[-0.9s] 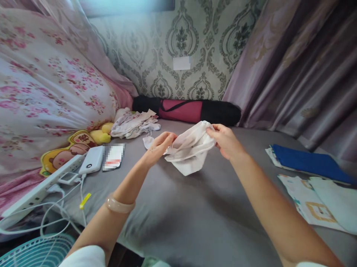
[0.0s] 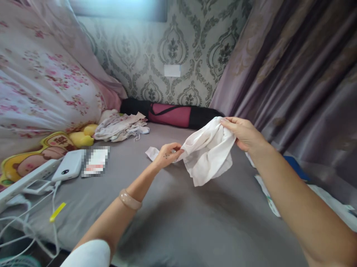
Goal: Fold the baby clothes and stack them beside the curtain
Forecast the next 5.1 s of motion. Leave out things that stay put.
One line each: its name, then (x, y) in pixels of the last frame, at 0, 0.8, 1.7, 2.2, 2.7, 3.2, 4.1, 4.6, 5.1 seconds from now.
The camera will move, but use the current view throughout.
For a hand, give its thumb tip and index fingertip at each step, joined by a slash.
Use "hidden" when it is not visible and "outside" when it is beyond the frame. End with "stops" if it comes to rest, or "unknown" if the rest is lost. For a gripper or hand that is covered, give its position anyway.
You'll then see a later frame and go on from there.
white long-sleeved baby shirt: (208, 152) (205, 136) (188, 121) (205, 92) (202, 119) (200, 118) (202, 127) (202, 129) (217, 153)
left hand: (183, 150)/(183, 151) (173, 102)/(172, 104) (164, 85)/(162, 87) (165, 59)/(165, 64) (164, 78)/(162, 80) (163, 72)/(162, 76) (169, 89)/(169, 91) (165, 90)/(164, 93) (141, 71)/(144, 78)
right hand: (217, 119)/(220, 121) (235, 114)/(235, 116) (230, 92)/(226, 95) (257, 71)/(252, 71) (237, 88)/(234, 91) (249, 81)/(244, 86) (239, 97)/(239, 98) (251, 92)/(251, 99) (324, 107)/(304, 99)

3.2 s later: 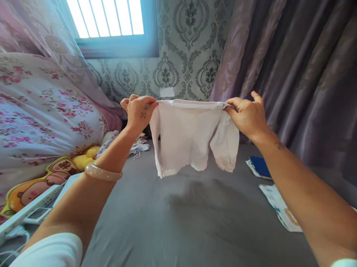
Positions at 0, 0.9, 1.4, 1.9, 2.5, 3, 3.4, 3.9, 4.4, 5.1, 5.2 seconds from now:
white long-sleeved baby shirt: (189, 136) (193, 143) (192, 147) (205, 203) (187, 201) (185, 199) (185, 190) (184, 187) (185, 185) (182, 182) (181, 181)
left hand: (154, 101)/(154, 103) (161, 112)/(162, 113) (157, 114)/(157, 116) (133, 109)/(137, 111) (163, 154)/(162, 155) (162, 161)/(162, 161) (163, 156)/(164, 156) (166, 155)/(166, 155) (183, 162)/(186, 158) (209, 166)/(209, 162) (211, 167)/(208, 162)
right hand: (226, 102)/(224, 104) (222, 114)/(224, 114) (230, 110)/(232, 115) (277, 123)/(264, 117) (211, 158)/(210, 158) (203, 163)/(203, 164) (201, 160)/(202, 161) (202, 158)/(202, 159) (233, 170)/(236, 178) (257, 175)/(245, 169) (257, 172)/(245, 166)

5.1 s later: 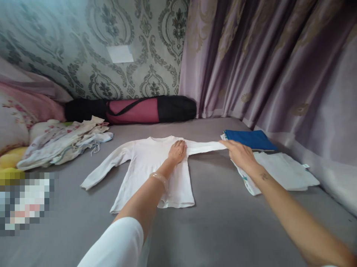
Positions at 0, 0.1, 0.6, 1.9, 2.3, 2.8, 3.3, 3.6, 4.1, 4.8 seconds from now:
white long-sleeved baby shirt: (155, 169) (154, 168) (153, 168) (153, 167) (152, 167) (155, 169) (157, 169) (166, 173) (159, 174) (160, 167)
left hand: (185, 146)/(185, 142) (186, 147)/(185, 142) (190, 150)/(186, 143) (193, 150)/(185, 141) (193, 150)/(185, 141) (195, 151)/(186, 141) (193, 147)/(187, 141) (166, 143)/(165, 137) (98, 166)/(94, 168) (83, 147)/(86, 147)
right hand: (230, 150)/(220, 145) (230, 146)/(220, 142) (219, 146)/(215, 146) (219, 142)/(222, 146) (223, 141)/(224, 143) (230, 143)/(229, 143) (216, 143)/(214, 144) (175, 146)/(178, 139) (163, 144)/(165, 139) (129, 148)/(135, 142)

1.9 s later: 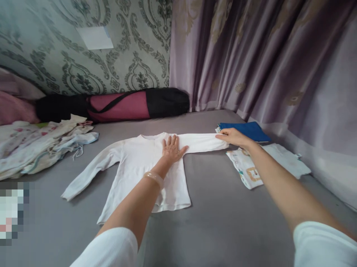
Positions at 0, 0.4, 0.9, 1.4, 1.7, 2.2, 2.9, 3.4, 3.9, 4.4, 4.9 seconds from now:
white long-sleeved baby shirt: (145, 168) (145, 168) (148, 169) (150, 169) (160, 172) (152, 175) (153, 167) (157, 169) (152, 170) stops
left hand: (187, 147)/(178, 137) (188, 147)/(179, 137) (190, 148)/(180, 137) (188, 144)/(180, 137) (158, 141)/(157, 134) (82, 173)/(78, 175) (60, 152)/(65, 151) (64, 162)/(65, 159) (92, 160)/(90, 162) (103, 207)/(92, 222) (106, 209)/(100, 212)
right hand: (214, 137)/(218, 140) (219, 135)/(219, 137) (225, 137)/(225, 137) (211, 138)/(209, 139) (168, 143)/(172, 135) (155, 143)/(157, 136) (117, 149)/(124, 141) (116, 149)/(123, 142) (145, 143)/(145, 139) (185, 188)/(197, 196) (183, 194)/(190, 199)

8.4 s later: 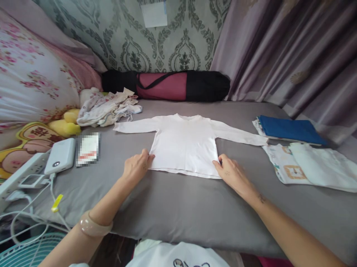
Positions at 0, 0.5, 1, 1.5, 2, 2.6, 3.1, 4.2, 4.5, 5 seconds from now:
left hand: (151, 157)/(146, 158) (184, 154)/(180, 142) (177, 141)/(173, 132) (180, 135)/(176, 127) (182, 129)/(178, 122) (183, 123)/(177, 116) (179, 141)/(174, 133) (181, 171)/(188, 160) (182, 170)/(189, 159) (187, 157)/(189, 153)
right hand: (217, 163)/(220, 165) (188, 155)/(187, 144) (194, 142)/(197, 133) (195, 134)/(199, 127) (194, 126)/(197, 121) (193, 122)/(196, 117) (183, 133)/(186, 124) (243, 141)/(239, 140) (269, 140)/(275, 147) (263, 121)/(260, 122)

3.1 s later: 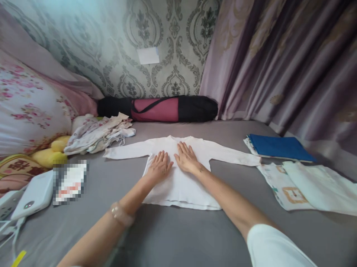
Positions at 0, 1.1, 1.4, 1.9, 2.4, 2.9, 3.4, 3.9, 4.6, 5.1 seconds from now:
white long-sleeved baby shirt: (178, 171) (178, 171) (178, 169) (182, 170) (189, 173) (183, 171) stops
left hand: (172, 165)/(167, 155) (174, 201)/(182, 187) (175, 201)/(182, 186) (179, 186)/(182, 179) (207, 117)/(213, 131) (182, 132)/(181, 130) (174, 142)/(170, 144) (165, 141)/(165, 142) (162, 143)/(161, 142) (172, 176)/(170, 164)
right hand: (176, 157)/(179, 146) (235, 163)/(232, 161) (261, 160)/(268, 166) (251, 141)/(249, 142) (212, 128)/(211, 129) (219, 135)/(216, 136) (206, 144)/(203, 141) (196, 151)/(200, 143) (196, 150)/(199, 143) (191, 147)/(195, 140)

